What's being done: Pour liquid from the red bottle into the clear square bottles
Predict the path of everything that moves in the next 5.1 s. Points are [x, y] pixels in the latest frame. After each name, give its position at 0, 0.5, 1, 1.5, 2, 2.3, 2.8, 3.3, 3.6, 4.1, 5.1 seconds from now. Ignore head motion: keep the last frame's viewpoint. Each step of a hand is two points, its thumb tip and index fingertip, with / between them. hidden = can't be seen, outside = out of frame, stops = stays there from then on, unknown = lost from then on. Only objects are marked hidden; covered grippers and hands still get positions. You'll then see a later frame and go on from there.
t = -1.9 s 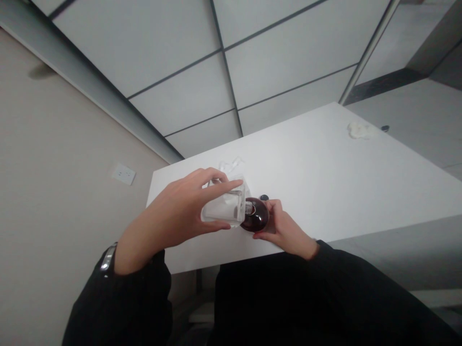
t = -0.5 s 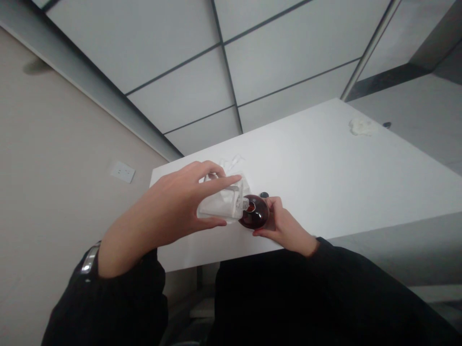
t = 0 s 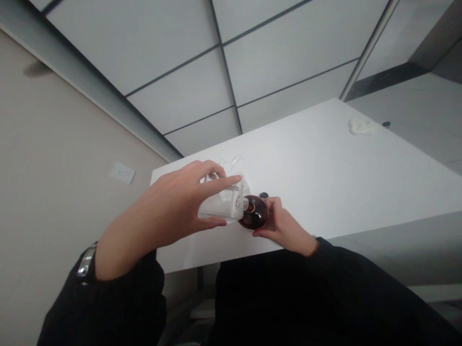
clear square bottle: [222, 201] [223, 201] [226, 202] [230, 202] [235, 202] [240, 203] [246, 203] [251, 206] [252, 206] [254, 207] [216, 203]
dark red bottle: [254, 212] [254, 213] [254, 212] [255, 212] [257, 212] [258, 213] [260, 213] [261, 215] [262, 216] [263, 216] [250, 213]
left hand: [218, 214]/[240, 181] [217, 214]/[241, 180] [218, 216]/[243, 182] [219, 215]/[246, 183] [224, 215]/[248, 185] [226, 215]/[250, 185] [229, 217]/[251, 189] [234, 220]/[253, 192] [236, 222]/[256, 192] [239, 221]/[254, 193] [211, 216]/[227, 184]

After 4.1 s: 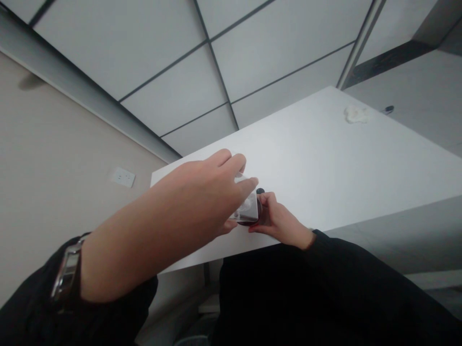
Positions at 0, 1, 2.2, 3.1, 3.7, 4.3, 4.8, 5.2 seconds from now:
clear square bottle: [246, 205] [209, 203] [206, 206] [212, 201] [220, 202] [223, 205] [224, 208] [227, 208]
dark red bottle: [259, 212] [247, 210] [248, 209] [247, 210] [250, 210] stops
left hand: [231, 219]/[246, 192] [206, 216]/[218, 184] [205, 224]/[197, 187] [214, 228]/[205, 187] [219, 222]/[221, 185] [222, 222]/[226, 189] [227, 224]/[235, 191] [224, 221]/[235, 190]

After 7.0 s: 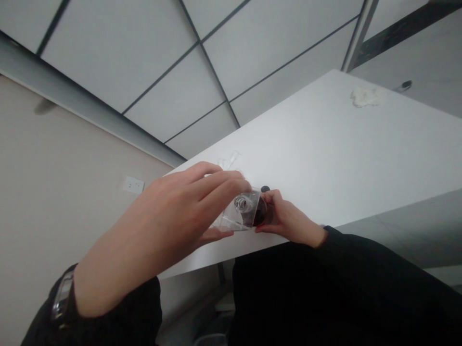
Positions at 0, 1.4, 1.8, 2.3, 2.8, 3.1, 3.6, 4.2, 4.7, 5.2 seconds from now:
clear square bottle: [238, 210] [247, 210] [245, 210] [220, 205] [210, 209] [213, 208] [212, 203] [218, 200] [223, 200] [228, 201]
left hand: [224, 224]/[240, 196] [227, 218]/[251, 195] [233, 216]/[249, 195] [218, 224]/[220, 190] [208, 220]/[208, 187] [211, 220]/[209, 188] [208, 220]/[200, 177] [215, 217]/[215, 173] [223, 216]/[229, 170] [228, 216]/[242, 168]

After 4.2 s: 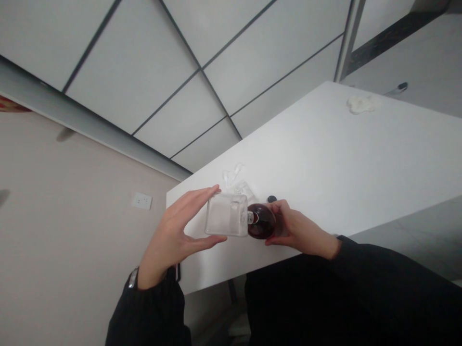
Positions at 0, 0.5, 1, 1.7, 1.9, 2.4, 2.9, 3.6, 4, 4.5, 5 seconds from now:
clear square bottle: [227, 214] [232, 215] [237, 215] [245, 216] [246, 216] [240, 215] [225, 220] [216, 207] [224, 209] [219, 207] [219, 207]
dark red bottle: [261, 221] [264, 221] [267, 222] [271, 221] [271, 221] [266, 221] [262, 222] [269, 223] [273, 226] [260, 225] [239, 221]
left hand: [225, 231]/[223, 188] [233, 231]/[236, 185] [237, 229]/[248, 183] [246, 230]/[260, 183] [246, 230]/[262, 182] [245, 233]/[249, 186] [227, 238]/[226, 194] [219, 215]/[207, 201] [227, 219]/[213, 199] [264, 240]/[238, 215] [246, 236]/[226, 209]
right hand: [262, 243]/[264, 213] [262, 242]/[263, 212] [262, 243]/[263, 212] [261, 242]/[263, 212] [261, 242]/[262, 211] [260, 243]/[262, 212] [263, 242]/[264, 212] [264, 239]/[273, 209] [267, 244]/[275, 211] [264, 199]/[258, 179] [250, 204]/[242, 184]

